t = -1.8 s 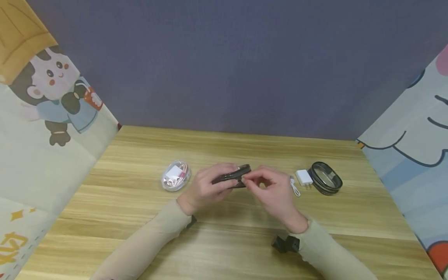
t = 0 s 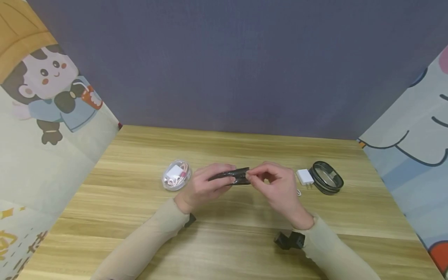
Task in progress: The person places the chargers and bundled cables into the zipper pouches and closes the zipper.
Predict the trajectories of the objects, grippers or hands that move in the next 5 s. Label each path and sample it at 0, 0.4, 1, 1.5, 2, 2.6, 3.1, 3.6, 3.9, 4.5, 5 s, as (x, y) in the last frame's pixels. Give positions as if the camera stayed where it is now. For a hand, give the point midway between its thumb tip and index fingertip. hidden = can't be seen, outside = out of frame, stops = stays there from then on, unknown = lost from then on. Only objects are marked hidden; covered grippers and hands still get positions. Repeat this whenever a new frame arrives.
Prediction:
right hand: (250, 177) (248, 170) (251, 174) (257, 174) (260, 173) (263, 172) (257, 174) (250, 178) (251, 180) (256, 179) (262, 178)

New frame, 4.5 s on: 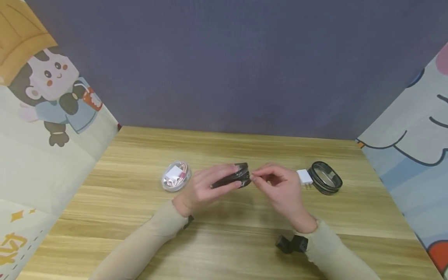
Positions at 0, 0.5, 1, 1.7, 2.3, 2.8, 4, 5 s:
left hand: (238, 186) (238, 187) (238, 187) (241, 183) (247, 188) (242, 186) (236, 180) (229, 160)

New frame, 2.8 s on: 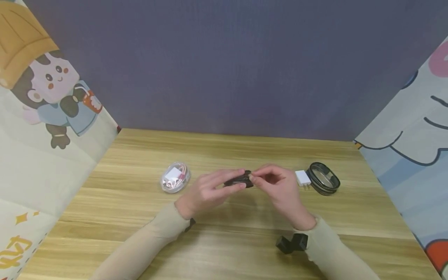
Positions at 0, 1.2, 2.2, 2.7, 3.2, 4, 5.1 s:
black zipper pouch with clear window: (235, 180) (234, 177) (230, 171) (234, 174) stops
left hand: (240, 187) (234, 180) (227, 161) (230, 165) (227, 164) (226, 171) (227, 165)
right hand: (254, 178) (256, 173) (255, 179) (252, 172) (248, 176) (248, 171) (274, 165)

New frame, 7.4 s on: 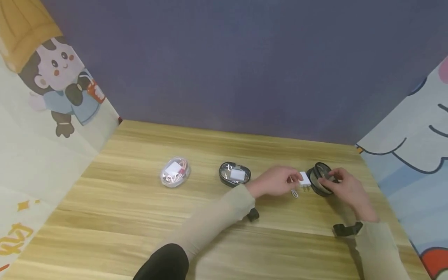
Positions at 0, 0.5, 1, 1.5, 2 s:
left hand: (304, 183) (298, 194) (290, 192) (289, 199) (294, 183)

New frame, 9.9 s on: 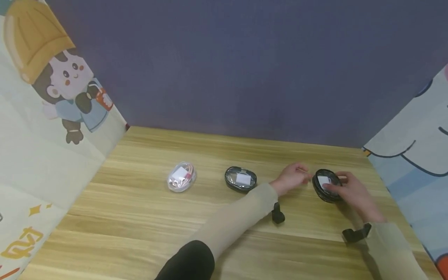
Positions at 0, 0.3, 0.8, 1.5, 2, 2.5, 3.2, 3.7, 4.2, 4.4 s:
black zipper pouch with clear window: (328, 185) (328, 185) (329, 185) (330, 184) (332, 176) (331, 172) (330, 169) (327, 171) (331, 174) (328, 177)
white charger plug: (325, 182) (323, 183) (326, 182) (326, 181) (329, 172) (329, 167) (326, 164) (324, 169) (327, 172) (325, 177)
left hand: (314, 175) (314, 176) (313, 177) (312, 177) (315, 185) (327, 196) (330, 193) (323, 194) (315, 193) (311, 193)
right hand: (335, 179) (334, 182) (337, 182) (337, 181) (336, 173) (335, 167) (333, 165) (327, 168) (330, 171) (329, 173)

